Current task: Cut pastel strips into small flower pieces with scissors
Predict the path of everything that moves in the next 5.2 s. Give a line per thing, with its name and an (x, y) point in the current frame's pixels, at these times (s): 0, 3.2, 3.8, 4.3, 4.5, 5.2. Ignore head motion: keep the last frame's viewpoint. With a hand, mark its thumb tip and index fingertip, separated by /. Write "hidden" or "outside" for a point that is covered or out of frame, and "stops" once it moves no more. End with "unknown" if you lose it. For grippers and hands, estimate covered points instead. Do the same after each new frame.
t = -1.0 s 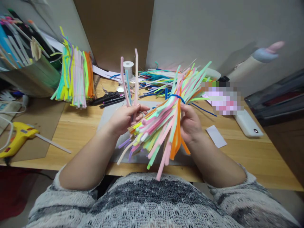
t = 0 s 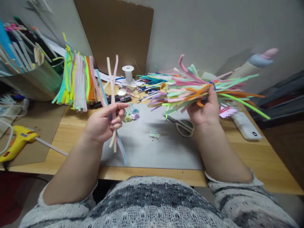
multicolored pipe cleaner bundle with blue tie: (199, 92) (107, 85) stops
small handful of pastel pipe cleaners: (112, 111) hidden (156, 117) (146, 112) (146, 112) (149, 118)
mostly pink pipe cleaner bundle: (81, 82) hidden (168, 128) (167, 128) (165, 129) (163, 124)
right hand: (211, 84)/(204, 87) (172, 132)/(169, 131) (161, 138)/(160, 124) (167, 137)/(161, 128) (166, 135)/(161, 128) (163, 138)/(165, 124)

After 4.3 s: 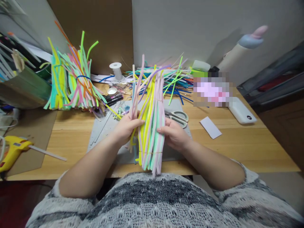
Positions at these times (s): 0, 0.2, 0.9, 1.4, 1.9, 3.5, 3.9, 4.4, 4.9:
small handful of pastel pipe cleaners: (133, 108) (133, 108) (137, 113) (136, 113) (130, 110) outside (114, 109) (131, 110) (139, 116)
mostly pink pipe cleaner bundle: (153, 122) (151, 122) (148, 118) (148, 121) (138, 108) (77, 69) stops
yellow and mint pipe cleaner bundle: (58, 81) (58, 81) (58, 81) (58, 81) (58, 81) (20, 44) (130, 121) (157, 130) (151, 128)
left hand: (147, 123)/(143, 119) (146, 121)/(142, 119) (145, 128)/(143, 128) (145, 116)/(148, 122) (150, 120)/(147, 114) (45, 79)/(41, 72) (130, 127)/(132, 122) (147, 122)/(146, 123) (152, 135)/(149, 125)
right hand: (156, 131)/(151, 122) (155, 129)/(151, 122) (152, 132)/(155, 118) (152, 133)/(157, 122) (147, 146)/(148, 115) (145, 150)/(140, 150) (152, 137)/(145, 130) (154, 129)/(150, 125) (155, 131)/(146, 127)

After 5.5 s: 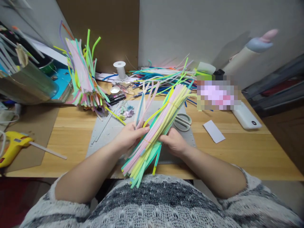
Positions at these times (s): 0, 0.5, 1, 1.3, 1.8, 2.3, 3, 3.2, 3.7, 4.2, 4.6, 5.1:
small handful of pastel pipe cleaners: (140, 117) (139, 118) (141, 119) (140, 123) (140, 124) (138, 120) (138, 122) (139, 124) (133, 124) (126, 121) (120, 118) (149, 120)
yellow and mint pipe cleaner bundle: (157, 132) (156, 132) (155, 133) (153, 134) (153, 135) (155, 132) (158, 131) (162, 128) (163, 128) (160, 132) (150, 135) (159, 133)
left hand: (153, 130)/(150, 129) (153, 131)/(146, 132) (156, 134)/(148, 134) (144, 123)/(147, 131) (143, 128)/(147, 130) (151, 133)/(149, 132) (150, 136)/(148, 131) (150, 139)/(147, 137) (139, 141)/(138, 140) unknown
right hand: (153, 137)/(147, 127) (155, 137)/(149, 131) (159, 137)/(150, 130) (156, 137)/(148, 132) (156, 138)/(148, 132) (155, 137)/(150, 127) (160, 131)/(156, 124) (166, 124)/(164, 116) (166, 125)/(164, 114) (166, 123)/(162, 116) (155, 139)/(151, 132) (161, 130)/(162, 127)

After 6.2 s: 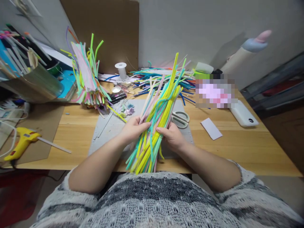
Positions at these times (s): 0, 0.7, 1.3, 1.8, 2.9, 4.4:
small handful of pastel pipe cleaners: (144, 115) (146, 118) (142, 114) (147, 119) (150, 124) (141, 118)
left hand: (155, 125)/(154, 123) (157, 131)/(153, 130) (153, 129)/(149, 121) (158, 130)/(153, 126) (153, 131)/(152, 130) (150, 126)/(152, 127)

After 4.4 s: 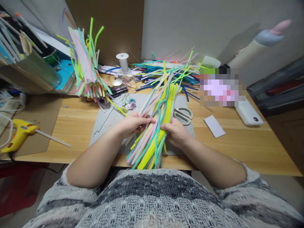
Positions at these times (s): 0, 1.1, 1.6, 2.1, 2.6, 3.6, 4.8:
small handful of pastel pipe cleaners: (144, 113) (147, 114) (149, 114) (151, 117) (152, 118) (144, 99) (116, 121)
yellow and mint pipe cleaner bundle: (159, 125) (161, 123) (162, 122) (164, 121) (164, 122) (166, 122) (166, 122)
left hand: (153, 122)/(155, 123) (156, 124)/(152, 124) (156, 124)/(159, 122) (155, 125)/(154, 124) (156, 127)/(154, 128) (153, 113)/(152, 113) (120, 109)/(120, 111)
right hand: (159, 127)/(153, 119) (162, 126)/(160, 124) (161, 123)/(159, 119) (160, 125)/(159, 121) (158, 125)/(158, 114) (163, 118)/(163, 108) (167, 117)/(164, 112)

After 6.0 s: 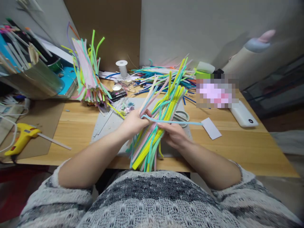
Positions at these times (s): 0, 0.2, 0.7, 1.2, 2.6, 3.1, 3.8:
small handful of pastel pipe cleaners: (144, 111) (145, 111) (144, 113) (135, 120) (141, 121) (128, 127) (122, 120)
yellow and mint pipe cleaner bundle: (159, 125) (159, 125) (160, 125) (163, 121) (165, 117) (167, 117) (170, 129)
left hand: (153, 121)/(150, 120) (153, 119)/(150, 121) (152, 123)/(147, 124) (146, 132)/(144, 132) (147, 129)/(148, 129) (137, 135)/(132, 138) (131, 110)/(131, 113)
right hand: (157, 125)/(154, 118) (156, 125)/(153, 120) (157, 124)/(153, 119) (167, 117)/(164, 111) (161, 121)/(161, 112) (171, 113)/(171, 108) (179, 107)/(163, 109)

